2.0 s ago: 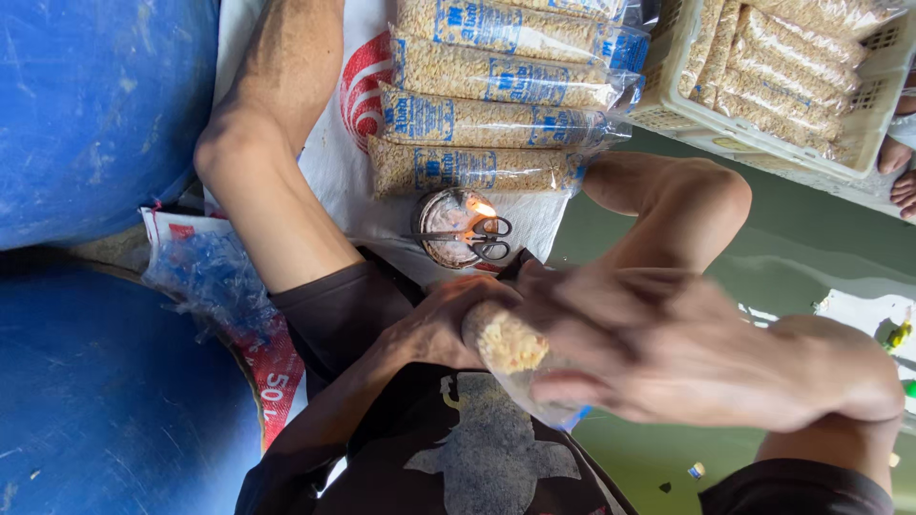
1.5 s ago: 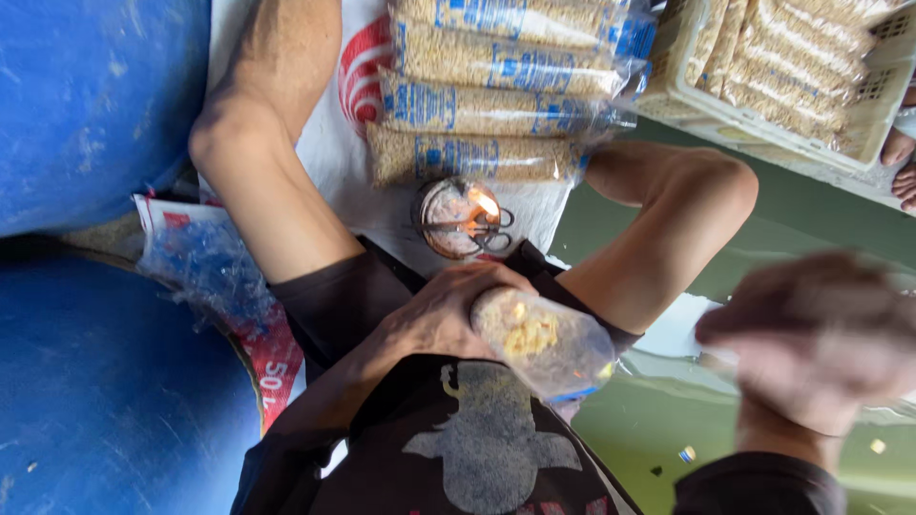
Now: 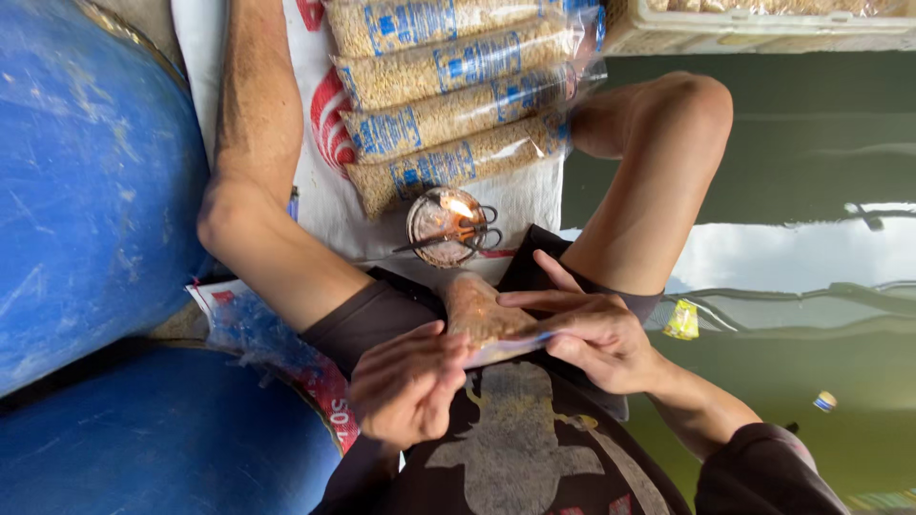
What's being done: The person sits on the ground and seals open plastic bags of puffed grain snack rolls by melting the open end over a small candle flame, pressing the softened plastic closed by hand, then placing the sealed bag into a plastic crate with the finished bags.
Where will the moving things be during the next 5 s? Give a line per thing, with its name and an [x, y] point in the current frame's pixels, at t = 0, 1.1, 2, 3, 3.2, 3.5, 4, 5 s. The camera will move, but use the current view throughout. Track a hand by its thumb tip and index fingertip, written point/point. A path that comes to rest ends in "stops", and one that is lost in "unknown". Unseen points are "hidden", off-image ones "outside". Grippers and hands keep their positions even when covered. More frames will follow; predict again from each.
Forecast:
clear bag of puffed grain with blue print: [484, 318] [493, 323] [554, 323] [534, 313] [526, 313] [516, 308] [515, 292] [547, 273]
left hand: [448, 359]/[454, 349] [491, 375]/[500, 335] [456, 268]/[483, 266] [447, 270]/[469, 261] [436, 274]/[458, 264] [421, 272]/[442, 263] [431, 252]/[456, 242] [486, 228]/[501, 216]
right hand: [556, 340]/[524, 337] [547, 371]/[527, 327] [513, 236]/[503, 242] [502, 222]/[495, 228] [490, 221]/[485, 226] [473, 216]/[469, 222] [491, 205]/[486, 211] [557, 176]/[549, 181]

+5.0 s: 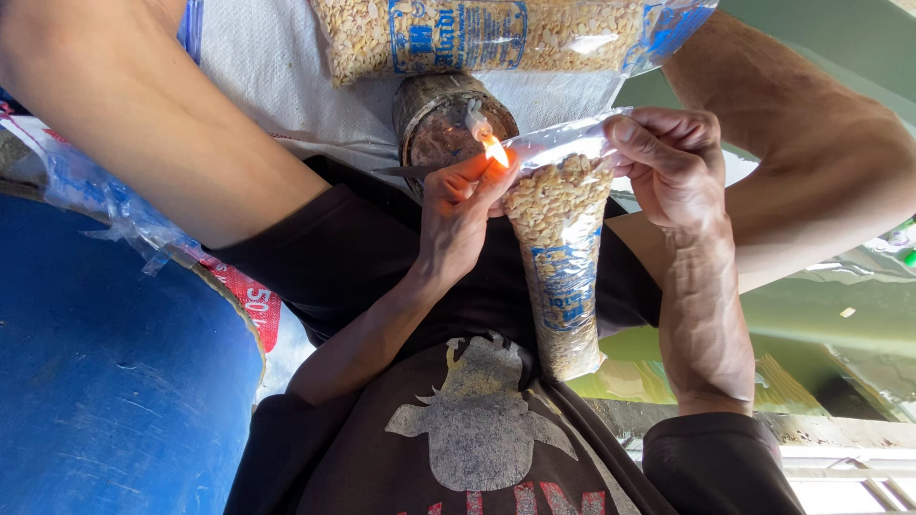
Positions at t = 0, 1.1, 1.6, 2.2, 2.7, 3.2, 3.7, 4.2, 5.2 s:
clear bag of puffed grain with blue print: [563, 250] [521, 269] [545, 384] [490, 353] [469, 344] [489, 354] [491, 355] [486, 350] [479, 341]
black-handled scissors: [409, 172] [409, 172] [409, 172] [409, 172] [409, 172] [409, 172] [513, 265] [649, 457] [580, 436]
left hand: [507, 166]/[529, 150] [430, 205]/[455, 186] [472, 383]/[488, 364] [460, 410]/[490, 394] [463, 492]/[480, 469] [498, 396]/[506, 364] [500, 444]/[519, 416] [487, 425]/[506, 421] [504, 415]/[542, 399]
right hand: [625, 125]/[611, 126] [542, 149]/[528, 149] [619, 358]/[607, 340] [558, 462]/[546, 394] [495, 467]/[506, 453] [543, 260]/[550, 219] [554, 278]/[541, 220] [702, 463]/[653, 377] [612, 431]/[626, 389]

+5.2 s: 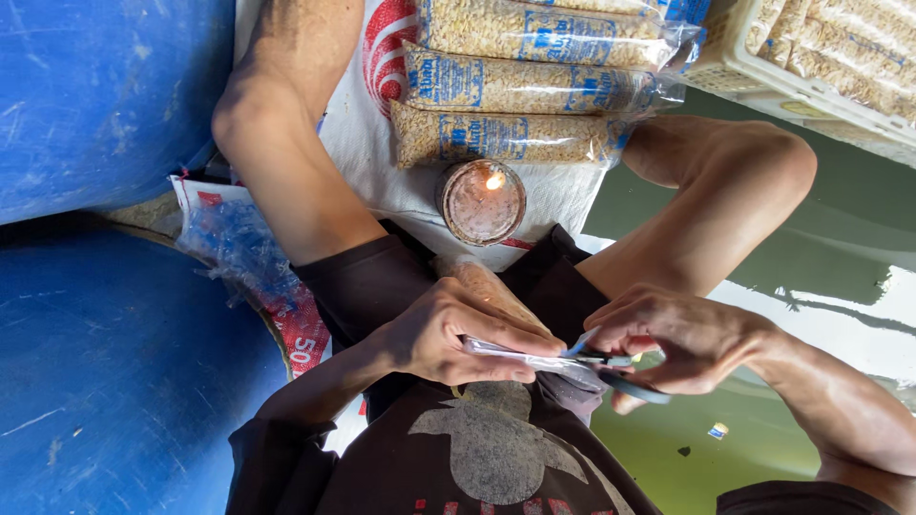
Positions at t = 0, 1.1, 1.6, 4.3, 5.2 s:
clear bag of puffed grain with blue print: [501, 308] [504, 324] [672, 431] hidden hidden
black-handled scissors: [580, 366] [479, 214] [484, 209] stops
clear bag of puffed grain with blue print: hidden hidden hidden outside [530, 371]
left hand: [522, 377]/[550, 348] [512, 411]/[518, 381] [524, 381]/[536, 307] [688, 288]/[627, 167] [503, 353]/[523, 295]
right hand: [618, 413]/[627, 377] [518, 243]/[520, 228] [572, 406]/[554, 332] unknown

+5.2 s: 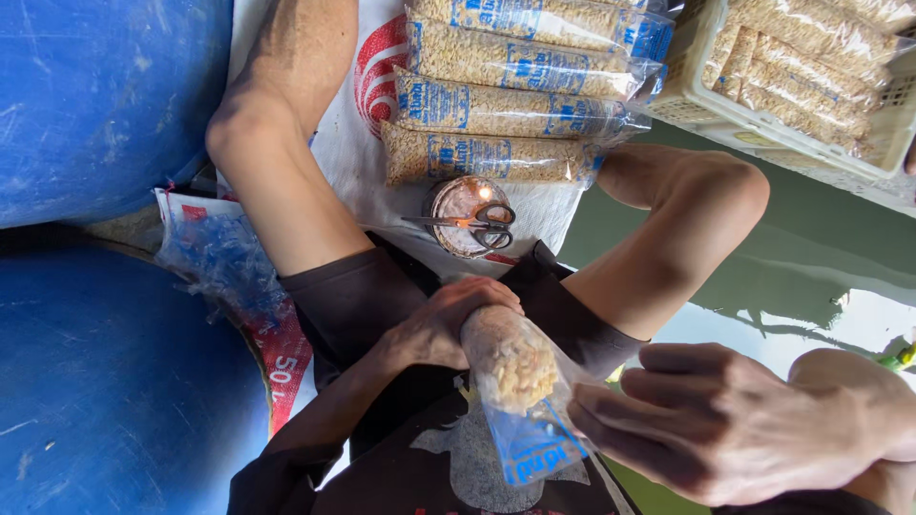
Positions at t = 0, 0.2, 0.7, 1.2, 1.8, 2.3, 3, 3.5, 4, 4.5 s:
clear bag of puffed grain with blue print: [518, 375] [508, 331] [512, 353] [510, 324] [495, 343] [491, 316] [509, 305] [539, 309] [550, 341] [536, 323]
left hand: [491, 362]/[510, 304] [496, 342]/[506, 286] [508, 368]/[519, 311] [473, 360]/[499, 302] [474, 392]/[481, 384] [456, 334]/[465, 331] [506, 367]/[516, 310] [539, 407]/[568, 365] [484, 263]/[514, 265] [459, 258]/[488, 261]
right hand: [630, 447]/[586, 406] [601, 400]/[560, 369] [569, 398]/[568, 357] [527, 349]/[492, 283] [571, 398]/[535, 381] [561, 346]/[524, 339] [557, 383]/[540, 308] [605, 407]/[584, 371] [553, 240]/[533, 248] [532, 234]/[520, 244]

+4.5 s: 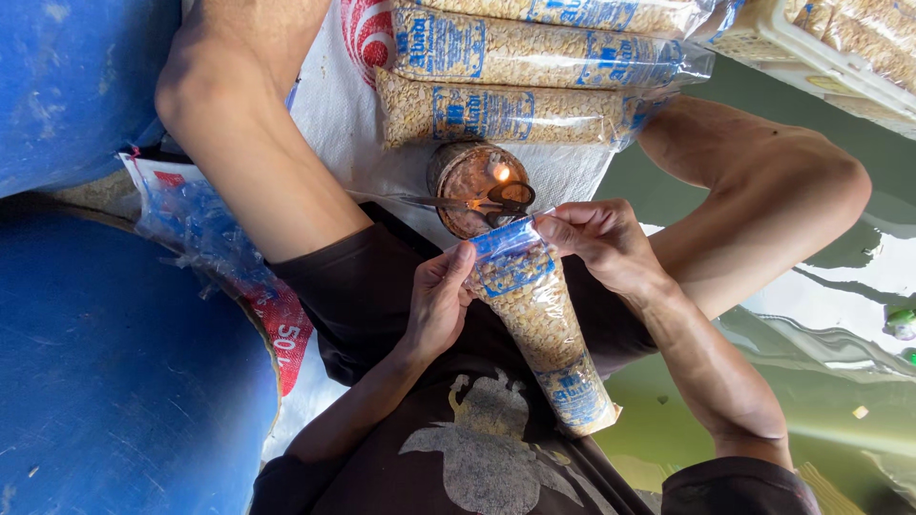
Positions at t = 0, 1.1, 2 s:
clear bag of puffed grain with blue print: [541, 323] [532, 304] [555, 295]
left hand: [460, 248]/[493, 251] [441, 237]/[472, 233] [486, 234]/[507, 221]
right hand: [543, 226]/[530, 233] [524, 198]/[514, 201] [584, 192]/[572, 192]

